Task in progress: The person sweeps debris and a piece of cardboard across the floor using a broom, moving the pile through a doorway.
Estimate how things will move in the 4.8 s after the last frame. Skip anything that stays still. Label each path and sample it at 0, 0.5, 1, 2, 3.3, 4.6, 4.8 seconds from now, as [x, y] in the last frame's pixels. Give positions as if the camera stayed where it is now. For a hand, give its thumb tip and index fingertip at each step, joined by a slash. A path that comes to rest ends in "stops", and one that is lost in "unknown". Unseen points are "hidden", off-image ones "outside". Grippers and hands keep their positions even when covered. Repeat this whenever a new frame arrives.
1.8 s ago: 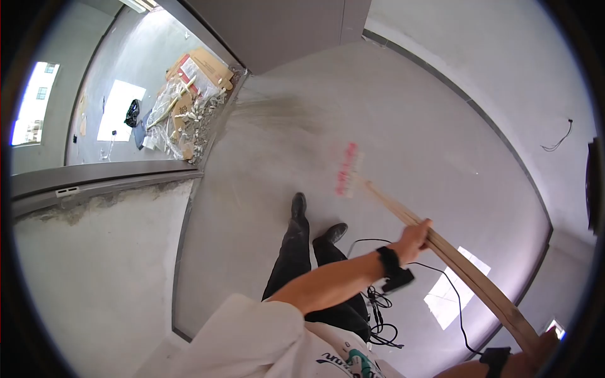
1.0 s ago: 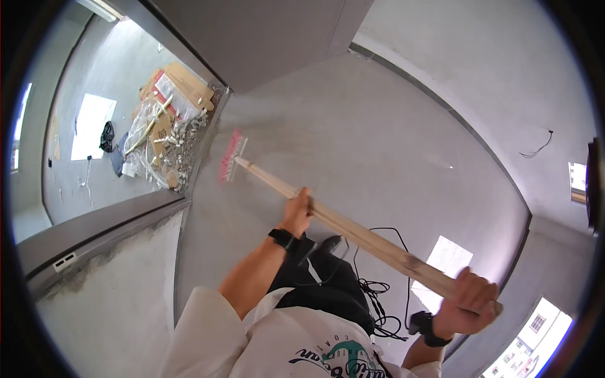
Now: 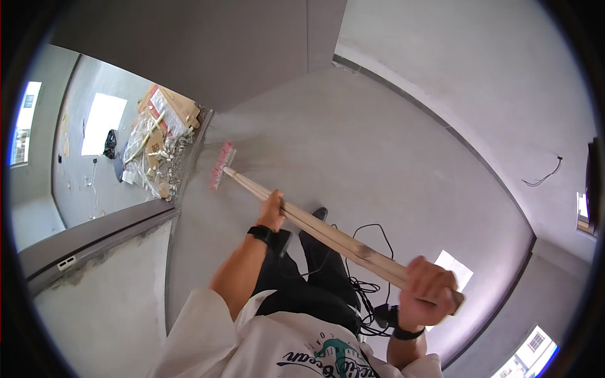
wooden broom with pink bristles: [291, 212] [363, 141] [202, 99] [189, 84] [124, 110] [74, 146] [70, 142]
left hand: [283, 190]/[283, 198] [381, 142]/[382, 148] [241, 115]/[238, 121] [237, 99]/[237, 104] [180, 102]/[190, 104] [113, 123]/[114, 124] [103, 120]/[107, 119]
right hand: [451, 295]/[436, 303] [520, 259]/[498, 262] [191, 6]/[213, 52] unknown

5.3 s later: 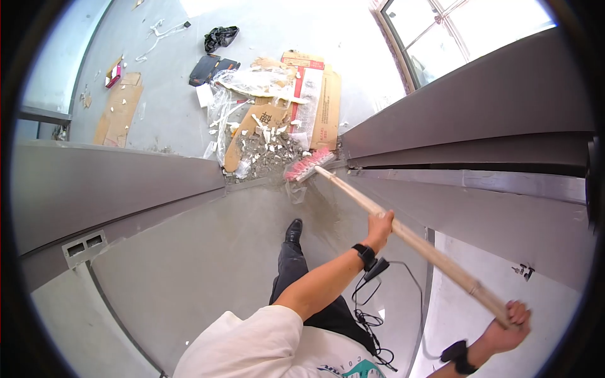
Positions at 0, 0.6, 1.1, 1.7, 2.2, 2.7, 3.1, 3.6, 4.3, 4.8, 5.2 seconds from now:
wooden broom with pink bristles: [393, 225] [354, 255] [354, 245] [323, 237] [371, 261] [404, 284] [369, 242] [363, 266] [370, 337] [361, 329] [364, 348]
flattened cardboard box with red stripe: [310, 99] [338, 116] [356, 125] [293, 72] stops
curved brown cardboard piece: [251, 125] [289, 134] [306, 154] [233, 107] stops
crumpled clear plastic wrapping: [253, 85] [295, 99] [317, 122] [243, 69] stops
pile of gray and white rubble: [267, 151] [299, 157] [324, 159] [252, 125] stops
left hand: [392, 212]/[391, 216] [355, 250]/[352, 252] [347, 228]/[344, 231] [320, 227]/[319, 230] [367, 250]/[364, 255] [398, 274]/[396, 279] [353, 221]/[351, 225] [352, 246]/[347, 251] [366, 319]/[360, 322] [352, 295]/[349, 294] [350, 303]/[347, 303]
right hand: [525, 316]/[518, 324] [411, 337]/[405, 335] [407, 324]/[401, 318] [400, 330]/[395, 325] [475, 367]/[468, 363] outside [460, 360]/[447, 362] outside outside outside outside

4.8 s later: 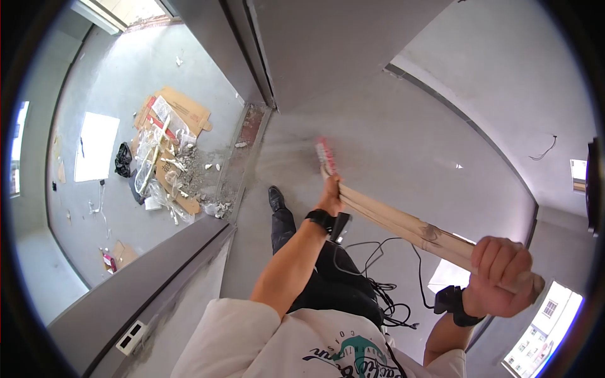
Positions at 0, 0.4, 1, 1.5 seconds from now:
wooden broom with pink bristles: [348, 196] [374, 212] [301, 188] [213, 201]
left hand: [342, 177]/[341, 179] [346, 186]/[344, 188] [321, 165]/[318, 172] [254, 181]/[254, 185]
right hand: [523, 277]/[504, 278] [526, 310]/[516, 311] [341, 335]/[371, 322] outside

